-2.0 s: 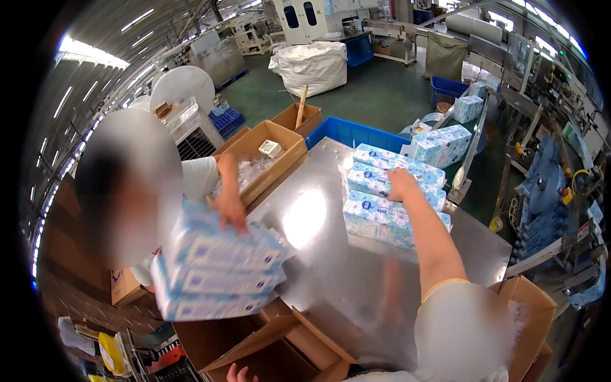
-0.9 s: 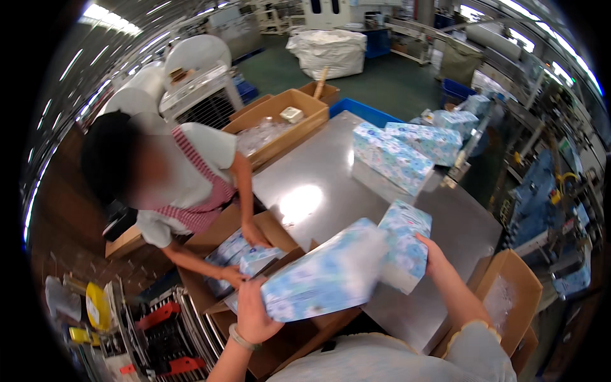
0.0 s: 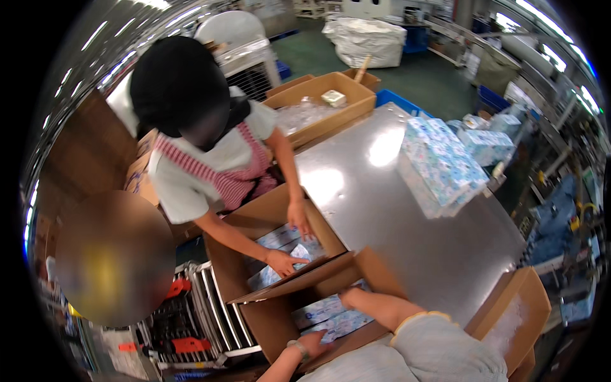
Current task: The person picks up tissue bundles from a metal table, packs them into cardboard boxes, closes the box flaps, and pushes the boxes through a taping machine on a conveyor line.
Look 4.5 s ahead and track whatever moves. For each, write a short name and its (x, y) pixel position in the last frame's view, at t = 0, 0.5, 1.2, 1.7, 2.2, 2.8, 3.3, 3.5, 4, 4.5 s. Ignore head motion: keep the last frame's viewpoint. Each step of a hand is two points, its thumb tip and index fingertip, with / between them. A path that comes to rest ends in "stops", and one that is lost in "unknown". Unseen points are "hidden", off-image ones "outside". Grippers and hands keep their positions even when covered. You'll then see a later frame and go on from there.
blue floral tissue bundle: (432, 167) (428, 162) (416, 247) (394, 267) (343, 327) stops
blue floral tissue bundle: (485, 146) (485, 146) (473, 169) (464, 244) (448, 248) (307, 310) (313, 293) (321, 290) stops
left hand: (332, 346)/(324, 331) (358, 277)/(357, 271) (400, 259)/(414, 234) (355, 309)/(342, 276) (336, 347)/(331, 323) (352, 341)/(345, 317) (341, 322)/(327, 301) (345, 313)/(334, 289) (299, 328)/(290, 307) (316, 314)/(314, 304)
right hand: (343, 305)/(335, 298) (430, 177)/(444, 155) (451, 165)/(457, 164) (448, 265)/(459, 253) (450, 268)/(468, 236) (328, 312)/(306, 322) (337, 305)/(325, 297) (443, 282)/(443, 270) (465, 354)/(476, 353) (484, 355)/(480, 360)

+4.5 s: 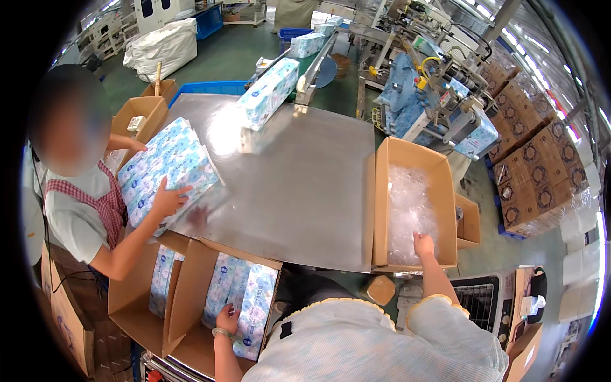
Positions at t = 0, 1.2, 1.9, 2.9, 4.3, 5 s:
blue floral tissue bundle: (269, 92) (269, 92) (269, 92) (231, 174) (250, 285) (253, 312)
blue floral tissue bundle: (307, 45) (307, 45) (307, 45) (269, 123) (169, 372) (201, 297)
small clear plastic piece: (418, 234) (237, 296) hidden hidden hidden hidden
left hand: (237, 312)/(230, 305) (236, 301)/(236, 300) (218, 309)/(216, 308) (249, 207)/(223, 178) (233, 316)/(221, 302) (226, 326)/(203, 326)
right hand: (412, 235)/(414, 241) (234, 287)/(237, 287) (214, 176)/(217, 168) (251, 142)/(254, 134) (210, 355)/outside (222, 293)/(205, 281)

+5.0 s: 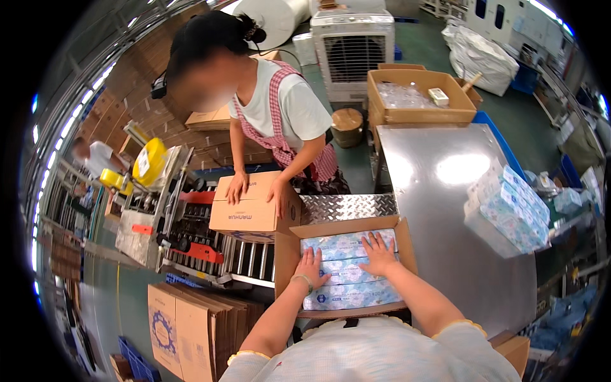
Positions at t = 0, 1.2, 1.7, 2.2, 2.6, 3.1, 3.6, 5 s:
blue floral tissue bundle: (348, 245) (253, 228) hidden hidden hidden hidden hidden hidden
brown cardboard box: (346, 269) (226, 241) (205, 242) (176, 222) (147, 209) (83, 239) stops
brown cardboard box: (179, 334) (179, 334) (179, 334) (179, 334) (179, 334) (179, 334) (176, 340) (286, 276)
left hand: (327, 274)/(317, 251) (237, 287)/(241, 264) (249, 230)/(238, 216) (246, 243)/(236, 229) (218, 222)/(213, 214) (218, 290)/(209, 283) (221, 333)/(216, 321) (264, 254)/(252, 230)
right hand: (360, 264)/(364, 243) (272, 270)/(275, 245) (284, 261)/(308, 257) (273, 241)/(272, 250) (246, 211)/(256, 216) (253, 262)/(256, 259) (290, 273)/(293, 271) (344, 295)/(330, 279)

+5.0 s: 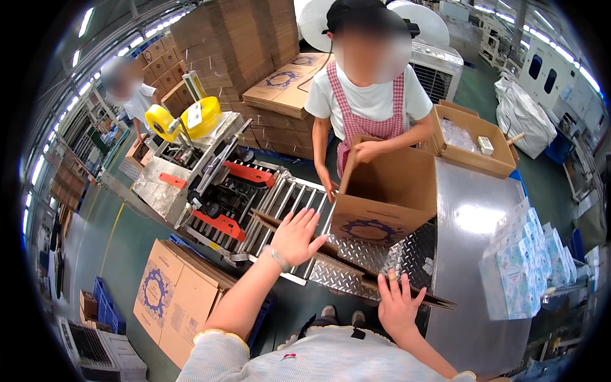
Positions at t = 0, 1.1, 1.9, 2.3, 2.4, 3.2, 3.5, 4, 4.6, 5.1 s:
brown cardboard box: (348, 265) (386, 285) (316, 271) (387, 274) (403, 279) (361, 277) (380, 261) stops
blue floral tissue bundle: hidden hidden hidden (535, 242) (535, 242) (535, 242) (524, 244) (505, 274) (398, 272) (427, 220)
blue floral tissue bundle: hidden hidden hidden hidden (561, 249) (561, 249) (561, 249) (525, 276) hidden hidden
left hand: (325, 239)/(316, 213) (357, 329)/(371, 302) (253, 254)/(259, 257) (327, 253)/(330, 264) (354, 246)/(364, 255) (312, 257)/(301, 243) (438, 265)/(453, 258) (489, 288)/(493, 284) (374, 289)/(382, 263) (390, 294)/(395, 283)
right hand: (387, 296)/(382, 278) (411, 256)/(409, 239) (388, 280)/(392, 281) (355, 283)/(361, 282) (347, 286)/(350, 281) (474, 273)/(486, 259) (488, 280)/(512, 267) (527, 271)/(531, 274) (482, 308)/(503, 295) (459, 280)/(476, 245)

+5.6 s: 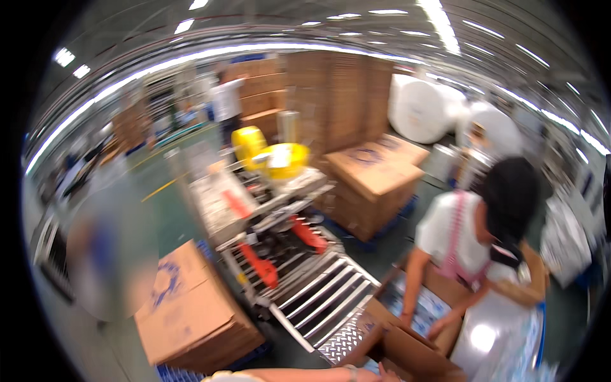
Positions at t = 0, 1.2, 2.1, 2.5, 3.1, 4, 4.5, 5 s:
blue floral tissue bundle: (374, 369) outside hidden hidden hidden hidden hidden hidden
blue floral tissue bundle: (519, 347) (519, 347) (459, 363) outside outside outside stops
blue floral tissue bundle: hidden outside outside (487, 374) (393, 362) (398, 365) stops
left hand: outside/(383, 378) (489, 377)/(499, 365) outside/(435, 362) outside/(366, 381) outside/(373, 379) (369, 375)/(373, 369) (374, 378)/(380, 373) outside
right hand: (373, 380)/(380, 364) outside outside outside/(502, 379) (399, 369)/(399, 358) unknown

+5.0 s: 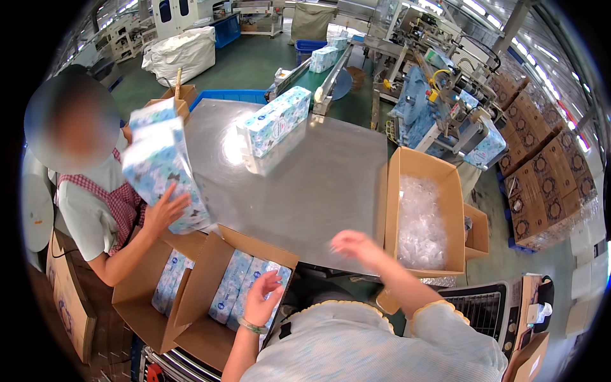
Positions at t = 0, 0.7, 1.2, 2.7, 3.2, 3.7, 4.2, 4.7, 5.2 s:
brown cardboard box: (232, 298) (232, 298) (232, 298) (232, 298) (232, 298) (232, 298) (232, 298) (234, 305) (214, 321)
blue floral tissue bundle: (277, 119) (277, 119) (277, 119) (241, 202) (224, 249) (275, 296) (272, 302) stops
blue floral tissue bundle: (324, 59) (324, 59) (324, 59) (267, 104) (276, 169) (177, 234) (206, 283) (212, 295) (212, 295)
small clear plastic piece: (334, 247) (228, 289) (232, 303) hidden hidden hidden hidden hidden hidden
left hand: (281, 289)/(275, 272) (226, 298)/(223, 295) (232, 298)/(232, 298) (235, 206)/(231, 180) (214, 289)/(182, 275) (248, 308)/(237, 300) (238, 313)/(220, 307) (220, 328)/(200, 325) (211, 371)/(208, 374)
right hand: (337, 241)/(334, 243) (411, 240)/(410, 238) (248, 270)/(251, 266) (251, 115)/(261, 111) (280, 195)/(273, 176) (245, 221)/(212, 189) (224, 297)/(206, 290) (229, 258)/(217, 248) (246, 276)/(241, 272)

